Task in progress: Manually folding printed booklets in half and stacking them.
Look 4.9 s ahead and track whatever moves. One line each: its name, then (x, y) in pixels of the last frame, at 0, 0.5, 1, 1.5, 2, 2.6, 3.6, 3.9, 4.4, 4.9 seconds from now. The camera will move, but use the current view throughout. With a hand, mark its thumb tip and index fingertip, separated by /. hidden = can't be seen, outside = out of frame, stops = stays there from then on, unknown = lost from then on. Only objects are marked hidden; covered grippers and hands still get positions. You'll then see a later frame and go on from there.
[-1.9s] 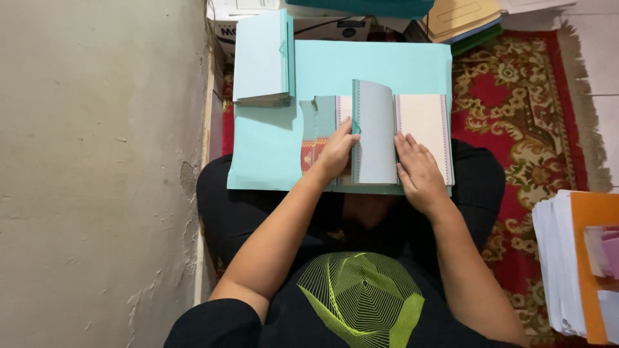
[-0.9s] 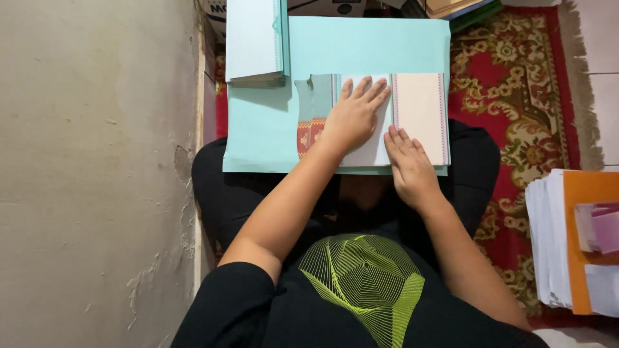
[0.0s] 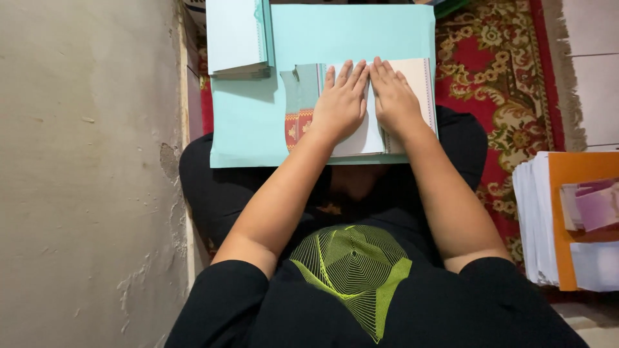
teal and white printed booklet with red band: (337, 109) (337, 110) (339, 110) (342, 111) (384, 127) (350, 109) (335, 115) stops
left hand: (363, 96)/(364, 66) (367, 88)/(371, 57) (365, 85)/(363, 56) (358, 82)/(364, 51) (356, 98)/(375, 88) (346, 103)/(350, 81) (352, 111)/(353, 81) stops
right hand: (377, 92)/(372, 65) (384, 143)/(379, 111) (382, 137)/(382, 106) (380, 142)/(392, 120) (429, 109)/(421, 116) (379, 127)/(391, 95) (368, 125)/(358, 100) (377, 148)/(362, 121) (378, 128)/(361, 100) (369, 100)/(352, 72)

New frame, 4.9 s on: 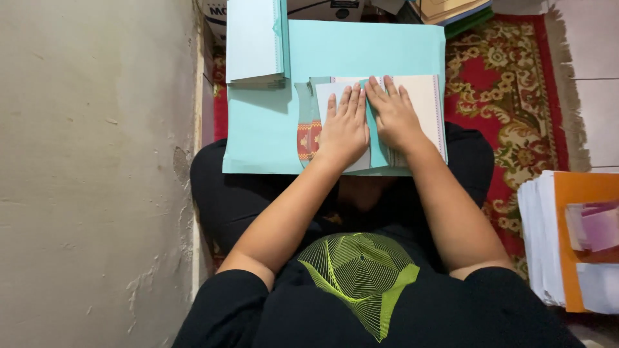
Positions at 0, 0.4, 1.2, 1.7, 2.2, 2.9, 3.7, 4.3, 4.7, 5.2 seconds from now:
teal and white printed booklet with red band: (350, 126) (351, 126) (368, 120) (359, 122) (354, 124) (352, 125) (352, 126) (352, 123) (356, 123) (344, 94)
left hand: (362, 122)/(363, 91) (355, 122)/(361, 94) (371, 119)/(384, 117) (371, 116)/(377, 119) (374, 123)/(373, 96) (368, 123)/(366, 93) (375, 105)/(375, 77) (380, 156)/(371, 120) (373, 170)/(373, 127) (329, 132)/(347, 104)
right hand: (382, 112)/(366, 85) (386, 171)/(379, 144) (403, 137)/(400, 122) (379, 159)/(378, 126) (385, 164)/(380, 141) (387, 160)/(377, 133) (385, 157)/(382, 128) (378, 110)/(371, 83) (397, 95)/(388, 80) (399, 100)/(386, 91)

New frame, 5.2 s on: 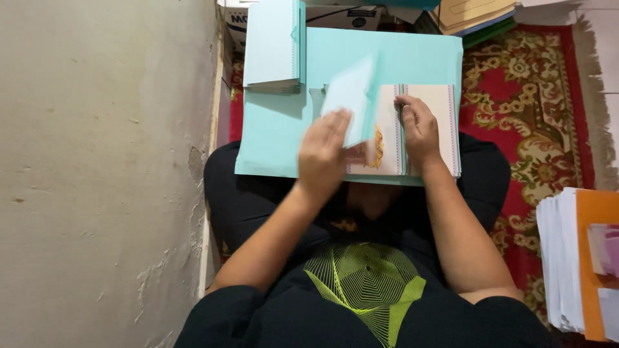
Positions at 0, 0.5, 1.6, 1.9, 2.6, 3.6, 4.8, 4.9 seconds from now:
teal and white printed booklet with red band: (350, 101) (276, 48) (268, 36) stops
teal and white printed booklet with red band: (387, 131) (387, 131) (387, 131) (392, 109) (373, 113) (357, 120) (365, 129) (364, 130)
left hand: (334, 137)/(352, 110) (285, 92)/(286, 62) (401, 140)/(401, 111) (409, 137)/(403, 114) (383, 121)/(390, 120) (385, 118)/(395, 94) (381, 115)/(387, 89) (383, 116)/(386, 90)
right hand: (406, 108)/(394, 99) (383, 120)/(383, 105) (433, 157)/(460, 139) (421, 160)/(432, 132) (417, 164)/(415, 130) (399, 167)/(390, 136) (399, 125)/(389, 96) (401, 145)/(388, 117)

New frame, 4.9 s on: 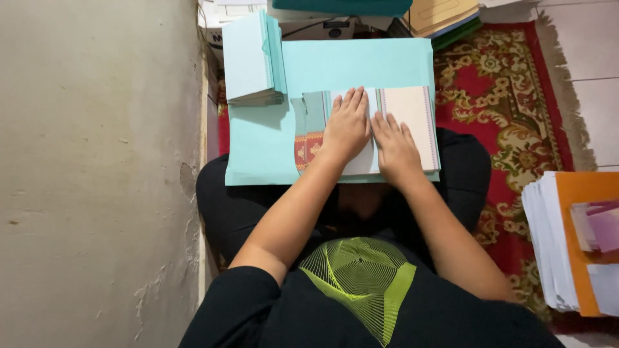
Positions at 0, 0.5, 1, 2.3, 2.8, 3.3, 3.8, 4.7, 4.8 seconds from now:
teal and white printed booklet with red band: (341, 131) (343, 132) (339, 130) (373, 90) (345, 134) (335, 135) stops
left hand: (364, 118)/(365, 93) (378, 106)/(376, 83) (367, 116)/(372, 92) (339, 94)/(342, 85) (326, 123)/(310, 84) (353, 132)/(355, 105) (350, 128)/(351, 93) (350, 130)/(344, 101) (349, 131)/(345, 101)
right hand: (384, 144)/(370, 119) (384, 172)/(375, 146) (382, 152)/(375, 124) (411, 125)/(446, 97) (372, 155)/(388, 129) (360, 162)/(363, 136) (374, 162)/(358, 138) (374, 159)/(356, 131) (378, 169)/(360, 140)

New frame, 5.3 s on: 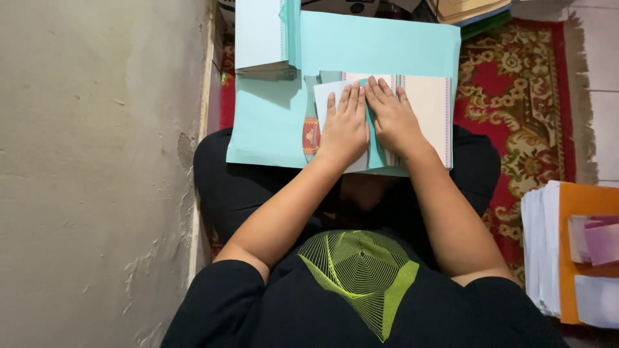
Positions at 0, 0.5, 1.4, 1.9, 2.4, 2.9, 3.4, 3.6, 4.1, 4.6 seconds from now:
teal and white printed booklet with red band: (347, 126) (345, 126) (351, 128) (360, 122) (361, 119) (352, 119) (351, 124) stops
left hand: (362, 122)/(362, 89) (364, 120)/(369, 90) (343, 122)/(357, 86) (368, 120)/(379, 123) (366, 120)/(379, 119) (367, 116)/(368, 127) (369, 125)/(371, 97) (368, 121)/(371, 93) (364, 116)/(359, 85) (364, 118)/(358, 86)
right hand: (381, 115)/(365, 86) (385, 149)/(370, 120) (371, 163)/(385, 119) (402, 139)/(399, 125) (397, 135)/(395, 118) (379, 143)/(399, 104) (381, 147)/(382, 132) (381, 148)/(374, 125) stops

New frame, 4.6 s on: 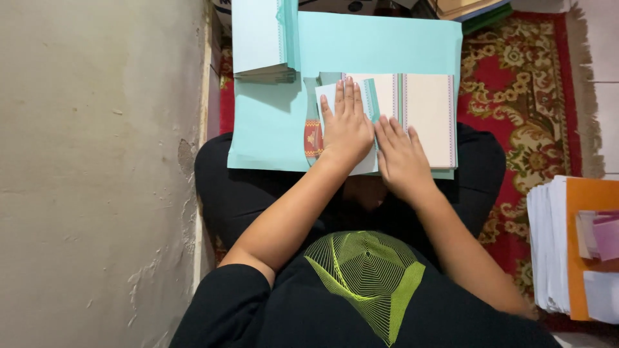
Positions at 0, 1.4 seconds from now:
left hand: (363, 119)/(356, 86) (345, 166)/(367, 141)
right hand: (379, 152)/(376, 124) (406, 130)/(388, 121)

